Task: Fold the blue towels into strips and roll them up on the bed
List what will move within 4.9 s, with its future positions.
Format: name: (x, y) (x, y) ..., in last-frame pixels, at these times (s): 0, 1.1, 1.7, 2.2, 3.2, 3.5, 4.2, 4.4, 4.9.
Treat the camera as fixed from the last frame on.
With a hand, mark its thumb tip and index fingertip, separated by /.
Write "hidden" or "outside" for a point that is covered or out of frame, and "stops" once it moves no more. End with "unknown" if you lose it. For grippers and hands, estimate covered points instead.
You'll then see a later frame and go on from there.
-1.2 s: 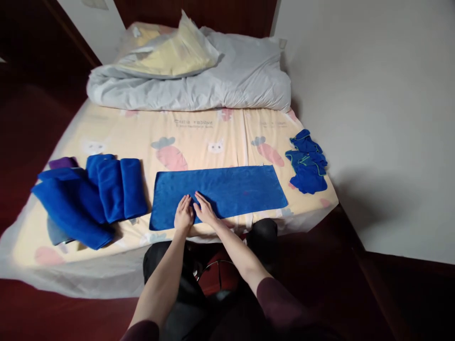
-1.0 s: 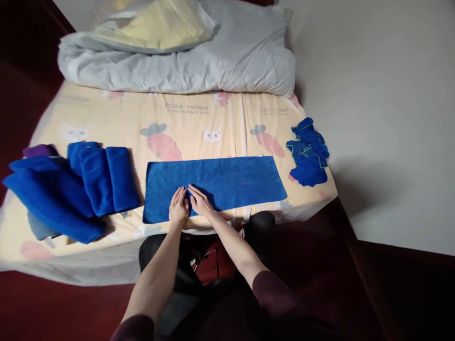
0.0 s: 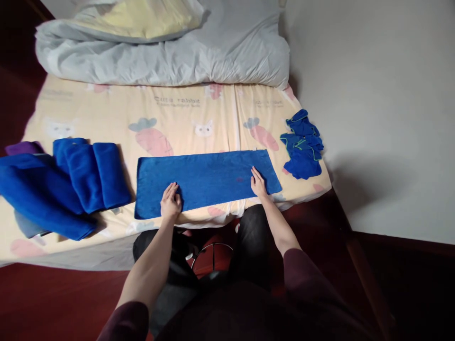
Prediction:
left hand: (178, 195)/(180, 184) (227, 179)/(230, 169) (181, 184)/(185, 177) (141, 196)/(146, 189) (182, 174)/(180, 164) (166, 169)/(160, 160) (155, 166)/(146, 158) stops
right hand: (252, 177)/(250, 169) (265, 175)/(266, 167) (265, 175)/(265, 167) (265, 175)/(266, 168) (265, 175)/(266, 168) (265, 175)/(266, 168) (265, 174)/(266, 168) (237, 167)/(237, 159) (199, 168)/(195, 163)

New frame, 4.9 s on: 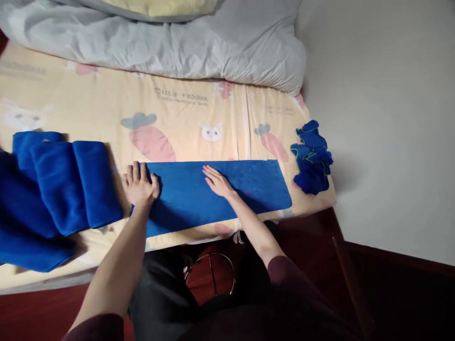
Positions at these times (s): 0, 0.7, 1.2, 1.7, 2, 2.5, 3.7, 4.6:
left hand: (155, 176)/(144, 164) (156, 176)/(145, 163) (156, 175)/(145, 163) (156, 175)/(144, 163) (156, 175)/(144, 163) (157, 179)/(145, 168) (160, 279)/(145, 263) (174, 269)/(161, 253)
right hand: (206, 179)/(202, 172) (267, 165)/(263, 159) (265, 172)/(264, 163) (270, 175)/(273, 166) (272, 189)/(275, 178) (275, 192)/(278, 181) (264, 249)/(268, 234) (237, 254)/(232, 238)

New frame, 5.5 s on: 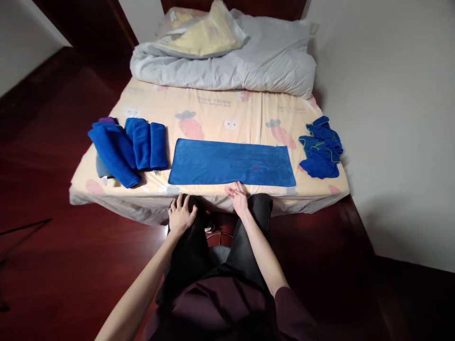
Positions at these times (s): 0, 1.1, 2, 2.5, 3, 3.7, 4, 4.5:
blue towel with a small red mark: (232, 162) (232, 162) (232, 162) (233, 165) (235, 162) (237, 164) (236, 162) (246, 162)
left hand: (195, 206)/(189, 195) (196, 203)/(195, 195) (238, 144)/(240, 143) (239, 145)/(239, 142) (240, 142)/(240, 139) (238, 139)/(239, 137) (238, 132)/(240, 131) (247, 107)/(247, 105)

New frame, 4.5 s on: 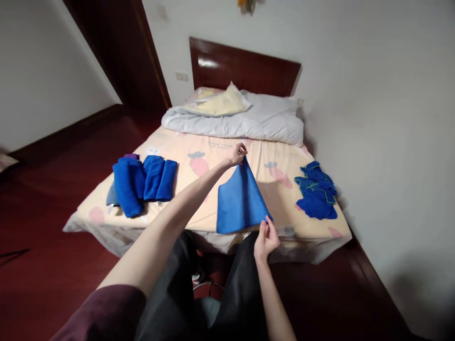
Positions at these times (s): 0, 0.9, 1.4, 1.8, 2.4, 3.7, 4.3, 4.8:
blue towel with a small red mark: (243, 199) (244, 181) (226, 195) (207, 227) (210, 170) (216, 203) stops
left hand: (246, 154)/(246, 153) (215, 117)/(207, 110) (177, 136)/(172, 131) (154, 176)/(155, 171) (177, 142)/(171, 139) (184, 225)/(184, 221) (188, 229)/(183, 225) (197, 202)/(192, 199)

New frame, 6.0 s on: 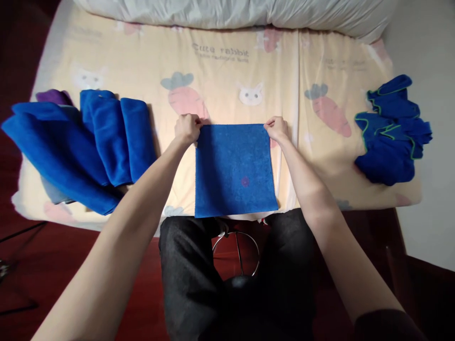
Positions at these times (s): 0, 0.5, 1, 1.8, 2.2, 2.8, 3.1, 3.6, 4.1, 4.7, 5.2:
blue towel with a small red mark: (235, 170) (234, 168) (233, 155) (233, 155) (233, 155) (233, 155) (233, 155) (235, 170) (235, 168) (235, 168) (234, 163)
left hand: (201, 125)/(201, 124) (200, 133)/(198, 126) (206, 113)/(203, 105) (200, 221)/(200, 205) (197, 206)/(195, 197) (199, 199)/(197, 194) (198, 200)/(197, 197) (201, 219)/(198, 216) (198, 216)/(200, 203) (196, 214)/(208, 208) (195, 208)/(200, 200)
right hand: (263, 125)/(265, 124) (255, 128)/(261, 124) (256, 118)/(254, 110) (283, 213)/(276, 202) (275, 202)/(273, 196) (269, 197)/(270, 193) (268, 196)/(273, 198) (276, 206)/(281, 207) (275, 212)/(273, 203) (277, 206)/(266, 203) (274, 200)/(267, 195)

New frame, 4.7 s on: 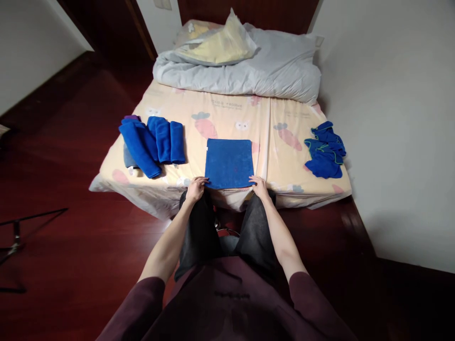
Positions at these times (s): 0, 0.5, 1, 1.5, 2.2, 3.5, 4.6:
left hand: (203, 185)/(210, 184) (203, 182)/(206, 179) (204, 176)/(204, 176) (205, 175)/(205, 176) (203, 178)/(202, 179) (203, 180)/(208, 178) (202, 185)/(210, 176)
right hand: (254, 186)/(247, 183) (253, 181)/(249, 179) (246, 180)/(249, 175) (248, 176)/(250, 176) (250, 178)/(252, 181) (252, 178)/(250, 175) (252, 182)/(246, 176)

